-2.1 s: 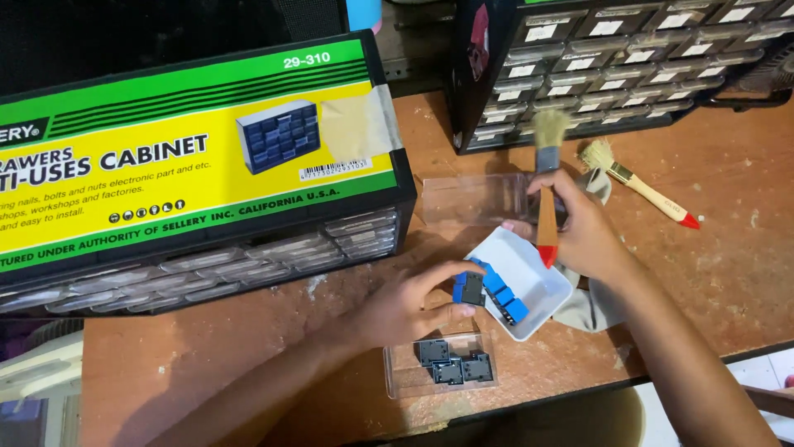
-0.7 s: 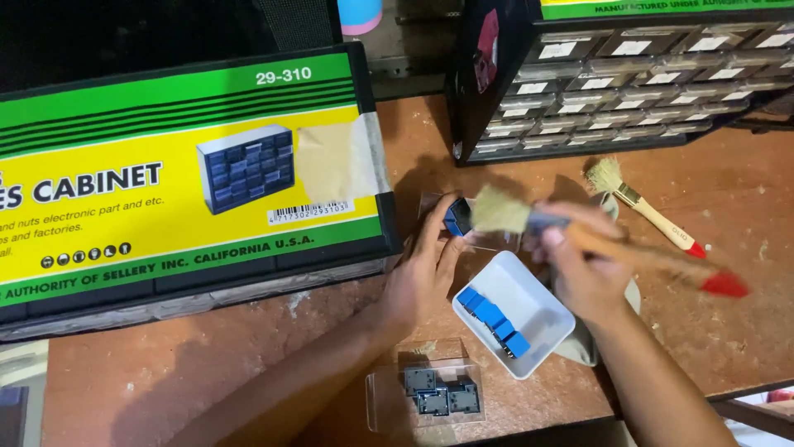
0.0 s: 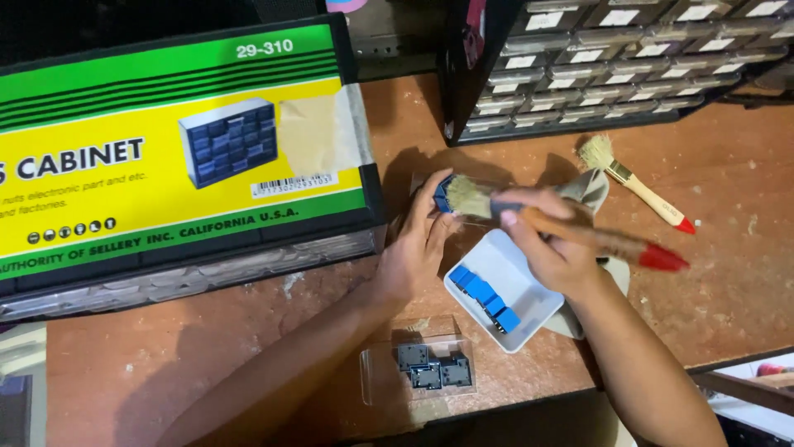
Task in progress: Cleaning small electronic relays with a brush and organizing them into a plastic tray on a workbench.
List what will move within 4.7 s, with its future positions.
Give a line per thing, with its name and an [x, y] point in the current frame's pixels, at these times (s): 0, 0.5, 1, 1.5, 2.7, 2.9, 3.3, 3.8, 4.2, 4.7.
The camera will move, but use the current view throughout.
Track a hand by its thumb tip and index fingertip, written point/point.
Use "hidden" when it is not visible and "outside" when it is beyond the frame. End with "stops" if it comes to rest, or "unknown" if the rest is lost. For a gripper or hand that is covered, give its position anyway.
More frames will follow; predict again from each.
large wooden brush with red tip and grey band: [561, 227] [599, 224] [572, 219] [571, 230] [599, 198] [590, 200] [597, 222] [600, 193] [594, 232] [599, 236]
small blue relay with black base: [445, 195] [451, 195] [451, 194] [455, 196] [459, 190] [456, 191] [455, 185] [459, 188] [463, 201] [458, 195]
left hand: [448, 221]/[446, 173] [458, 217]/[452, 172] [452, 216]/[449, 171] [457, 220]/[451, 178] [463, 210]/[456, 172] [456, 210]/[454, 173] [455, 205]/[452, 165] [459, 208]/[457, 164] [464, 217]/[470, 176] [460, 214]/[461, 171]
right hand: [496, 208]/[495, 217] [537, 200]/[524, 182] [527, 188]/[514, 167] [516, 212]/[511, 192] [545, 183]/[532, 165] [533, 186]/[524, 169] [544, 206]/[536, 187] [546, 178]/[530, 161] [534, 214]/[524, 198] [542, 216]/[526, 198]

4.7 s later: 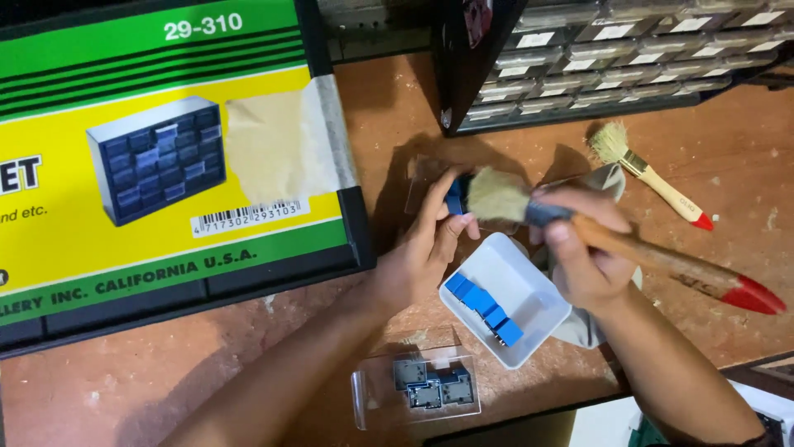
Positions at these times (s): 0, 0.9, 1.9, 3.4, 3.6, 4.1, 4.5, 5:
large wooden brush with red tip and grey band: [620, 246] [635, 241] [621, 238] [632, 216] [649, 193] [622, 198] [619, 195] [640, 170]
small blue relay with black base: [458, 196] [472, 210] [472, 204] [469, 211] [474, 212] [468, 213] [463, 213] [463, 205]
left hand: [460, 218]/[460, 168] [471, 237]/[481, 188] [472, 249]/[479, 191] [475, 249]/[474, 187] [480, 249]/[479, 200] [469, 241]/[476, 188] [472, 238]/[461, 181] [454, 223]/[470, 183]
right hand: [554, 222]/[536, 199] [569, 225]/[547, 213] [535, 238]/[520, 215] [560, 223]/[543, 215] [585, 188]/[565, 173] [559, 203]/[536, 189] [554, 200]/[538, 190] [586, 166]/[569, 157]

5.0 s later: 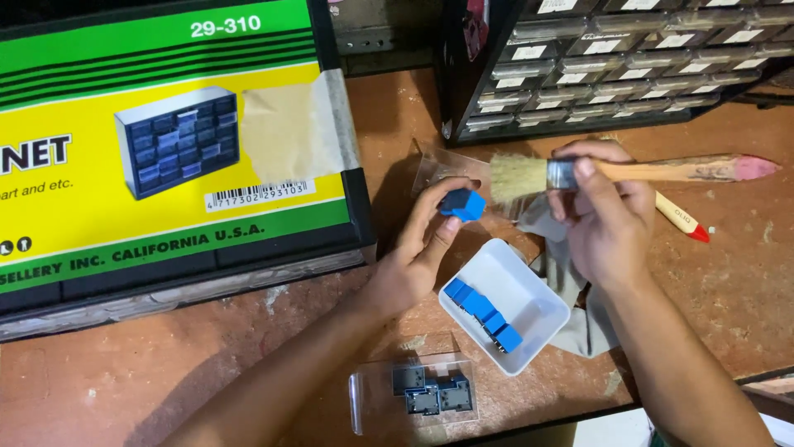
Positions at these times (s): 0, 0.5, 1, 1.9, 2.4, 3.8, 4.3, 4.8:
large wooden brush with red tip and grey band: [630, 171] [620, 187] [598, 208] [623, 223] [631, 217] [603, 234] [617, 225] [602, 223]
left hand: [452, 221]/[468, 184] [462, 224]/[461, 180] [462, 232]/[459, 187] [474, 239]/[460, 201] [471, 231]/[460, 184] [461, 233]/[470, 191] [455, 236]/[456, 178] [448, 218]/[457, 164]
right hand: [579, 168]/[563, 160] [566, 179]/[548, 168] [527, 213]/[516, 198] [552, 219]/[533, 199] [575, 204]/[560, 182] [524, 228]/[512, 210] [545, 215]/[525, 196] [535, 227]/[510, 220]

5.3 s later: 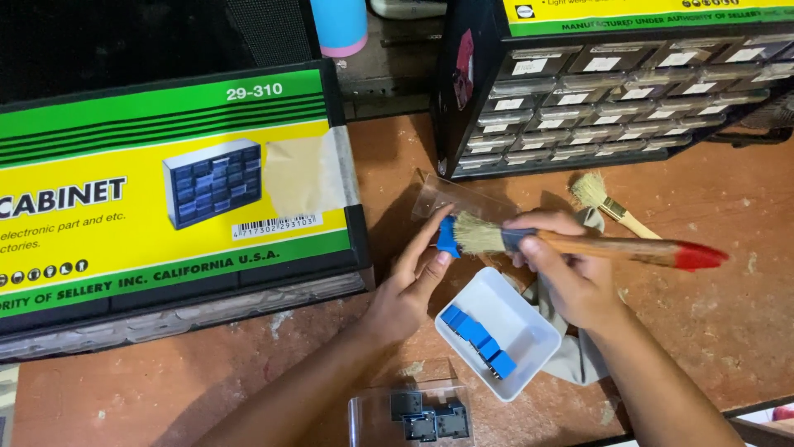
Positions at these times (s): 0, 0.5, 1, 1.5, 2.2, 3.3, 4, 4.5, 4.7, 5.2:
large wooden brush with red tip and grey band: [586, 245] [600, 266] [614, 263] [605, 257] [611, 231] [718, 237] [570, 218] [555, 223] stops
small blue relay with black base: [448, 236] [456, 240] [451, 236] [450, 242] [451, 246] [464, 254] [458, 247] [459, 249] [463, 248] [488, 261]
light grey cloth: [568, 323] [568, 323] [568, 323] [568, 323] [568, 323] [568, 323] [568, 323] [597, 310] [594, 310] [577, 294]
left hand: [445, 254]/[450, 204] [454, 262]/[462, 219] [444, 256]/[458, 217] [449, 256]/[434, 204] [458, 265]/[439, 211] [472, 271]/[468, 243] [459, 260]/[455, 233] [463, 261]/[460, 230] [464, 263]/[465, 233] [490, 273]/[488, 243]
right hand: [522, 245]/[508, 224] [525, 261]/[509, 241] [537, 251]/[523, 240] [541, 246]/[520, 227] [548, 233]/[523, 231] [634, 210]/[620, 212] [556, 256]/[540, 215] [543, 237]/[541, 229] [540, 244]/[536, 235] [526, 221]/[534, 203]

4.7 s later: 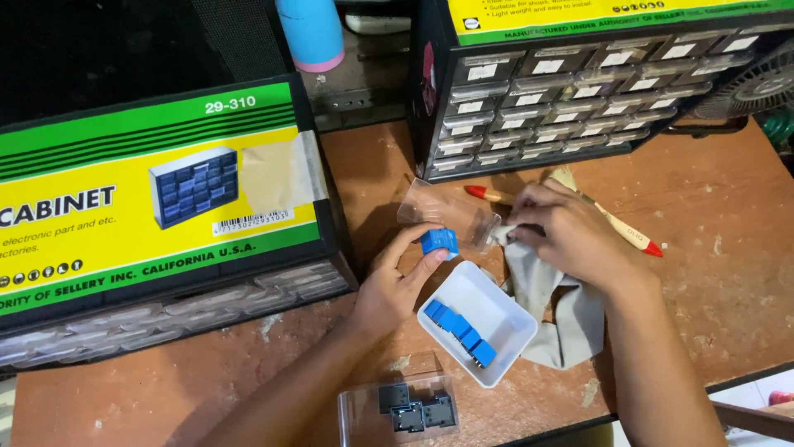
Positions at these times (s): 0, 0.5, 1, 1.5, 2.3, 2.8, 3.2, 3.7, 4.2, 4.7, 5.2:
small blue relay with black base: [439, 242] [461, 252] [447, 238] [448, 259] [436, 248] [428, 241] [432, 246] [437, 236] [438, 241] [439, 247] [444, 252]
light grey cloth: [546, 283] [518, 268] [513, 271] [498, 260] [490, 262] [494, 272] [512, 285] [516, 288] [519, 289] [521, 298] [522, 308]
left hand: [441, 256]/[441, 229] [464, 263]/[460, 236] [444, 245]/[442, 219] [452, 275]/[448, 250] [434, 254]/[436, 228] [439, 263]/[433, 225] [447, 260]/[437, 239] [432, 250]/[437, 230] [436, 255]/[431, 234] [433, 255]/[432, 236] [438, 257]/[437, 237]
right hand: [513, 236]/[510, 228] [497, 214]/[503, 197] [504, 213]/[497, 195] [507, 196]/[501, 207] [448, 266]/[452, 250] [461, 245]/[450, 230] [449, 255]/[451, 232] [451, 246]/[450, 225] [455, 250]/[449, 223] [458, 253]/[453, 234] [453, 245]/[452, 242]

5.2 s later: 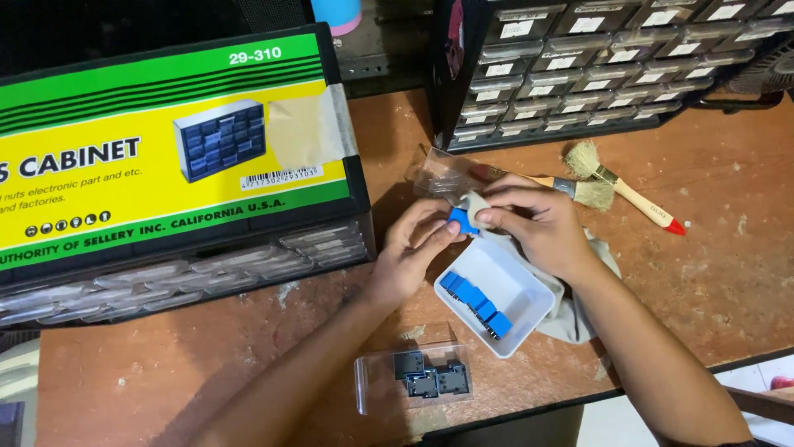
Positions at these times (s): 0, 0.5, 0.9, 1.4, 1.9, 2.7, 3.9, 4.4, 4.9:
light grey cloth: [546, 276] [553, 284] [556, 283] [552, 282] [538, 268] [554, 277] [546, 259] stops
left hand: [457, 226]/[455, 208] [459, 235]/[448, 203] [475, 247]/[452, 212] [477, 243]/[458, 205] [473, 245]/[451, 200] [472, 241]/[447, 203] [466, 231]/[449, 200] [472, 238]/[455, 213] [468, 238]/[453, 211]
right hand: [473, 214]/[472, 211] [476, 233]/[473, 223] [465, 233]/[467, 199] [467, 226]/[463, 206] [477, 207]/[471, 201] [474, 217]/[468, 213] [483, 207]/[481, 203] [464, 229]/[469, 212] [470, 223]/[476, 215]

